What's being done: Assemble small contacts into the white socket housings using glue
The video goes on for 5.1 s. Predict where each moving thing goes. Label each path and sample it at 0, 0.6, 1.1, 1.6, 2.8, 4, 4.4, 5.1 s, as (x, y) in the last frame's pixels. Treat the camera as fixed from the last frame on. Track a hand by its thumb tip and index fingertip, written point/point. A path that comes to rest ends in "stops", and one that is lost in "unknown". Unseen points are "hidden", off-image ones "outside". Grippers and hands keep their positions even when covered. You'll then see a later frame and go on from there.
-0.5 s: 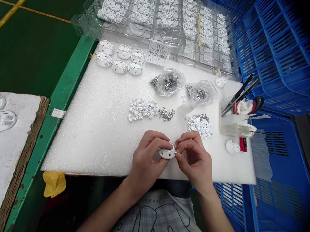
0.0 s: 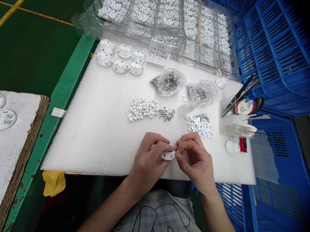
round white socket housing: (168, 154) (168, 154) (168, 154) (168, 156) (174, 154) (158, 159) (153, 161) (170, 153)
left hand: (171, 149)/(174, 152) (172, 149)/(174, 151) (171, 149)/(173, 151) (171, 150)/(172, 153) (177, 154)/(178, 150) (159, 155)/(163, 149) (153, 158)/(153, 148) (172, 151)/(175, 150)
right hand: (173, 153)/(177, 155) (175, 153)/(178, 155) (174, 152)/(176, 154) (174, 153)/(175, 155) (179, 152)/(180, 149) (154, 129)/(151, 129) (133, 121)/(127, 123) (179, 150)/(179, 149)

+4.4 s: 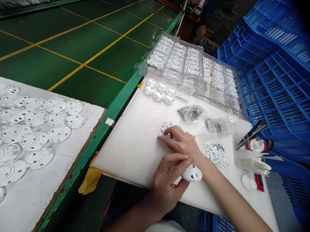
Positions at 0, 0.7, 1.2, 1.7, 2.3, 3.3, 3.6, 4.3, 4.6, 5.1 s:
round white socket housing: (192, 173) (198, 171) (197, 172) (197, 172) (201, 174) (203, 173) (205, 173) (207, 177) (209, 179) (210, 182)
left hand: (189, 171)/(196, 161) (199, 170)/(203, 169) (198, 170)/(204, 170) (195, 170)/(201, 168) (198, 173)/(207, 173) (203, 176)/(208, 169) (207, 179)/(210, 170) (214, 187)/(214, 173) (216, 190)/(216, 175) (220, 198)/(218, 179)
right hand: (165, 137)/(159, 138) (206, 170)/(206, 169) (203, 171)/(202, 169) (202, 171)/(203, 169) (205, 172)/(206, 170) (205, 174)/(211, 170) (206, 173)/(214, 171) (208, 175)/(214, 172) (208, 176)/(218, 174) (210, 177)/(217, 178)

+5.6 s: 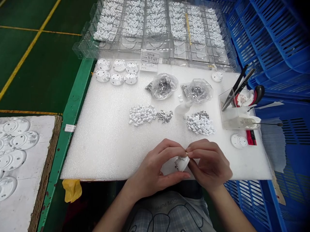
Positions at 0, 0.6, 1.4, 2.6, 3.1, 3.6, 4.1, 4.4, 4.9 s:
round white socket housing: (182, 162) (180, 162) (168, 157) (176, 149) stops
translucent glue squeeze bottle: (182, 110) (182, 110) (183, 110) (219, 135) stops
left hand: (191, 179)/(191, 158) (192, 182)/(186, 159) (176, 172)/(169, 153) (169, 139)/(172, 143) stops
right hand: (185, 155)/(187, 155) (182, 155)/(184, 156) (182, 115)/(188, 101) (215, 128)/(217, 146) (211, 127)/(215, 146) stops

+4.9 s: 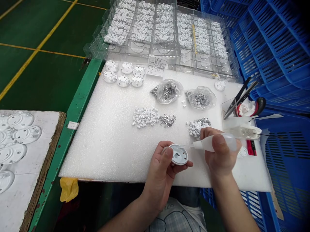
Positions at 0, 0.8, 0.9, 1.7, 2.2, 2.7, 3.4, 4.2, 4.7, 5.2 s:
round white socket housing: (178, 155) (176, 155) (175, 155) (171, 156) (178, 156) (178, 158) (178, 157) (178, 156) (177, 156) (182, 158)
translucent glue squeeze bottle: (219, 143) (205, 128) (194, 124) (183, 113) stops
thin metal rod: (270, 135) (270, 135) (270, 135) (270, 135) (268, 131) (245, 135) (204, 143) (261, 142) (296, 141) (266, 135)
left hand: (173, 143)/(176, 148) (169, 143)/(173, 149) (168, 144)/(173, 149) (169, 145)/(173, 148) (174, 147)/(175, 149) (175, 148)/(175, 150) (174, 147)/(176, 149) (170, 144)/(176, 150) (172, 144)/(176, 149) (183, 158)/(180, 148)
right hand: (213, 135)/(216, 153) (204, 130)/(193, 126) (189, 129)/(187, 123) (274, 119)/(279, 119) (269, 129)/(265, 136) unknown

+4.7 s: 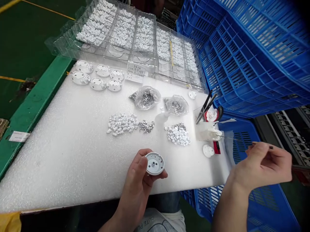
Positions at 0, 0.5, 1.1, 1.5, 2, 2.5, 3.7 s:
thin metal rod: (242, 141) (223, 138) stops
small white insert with metal contact: hidden (187, 145) (181, 146) (168, 162) (162, 162) (158, 162) hidden
left hand: (148, 152)/(154, 156) (159, 165)/(157, 155) (158, 163)/(157, 156) (158, 163)/(158, 162) (158, 164)/(158, 162) (157, 164)/(158, 163) (156, 164)/(164, 160)
right hand: (259, 141)/(258, 147) (191, 147)/(189, 146) (181, 148)/(180, 147) (168, 159)/(166, 159) (161, 159)/(162, 162) (162, 162)/(158, 161) (159, 168)/(163, 163)

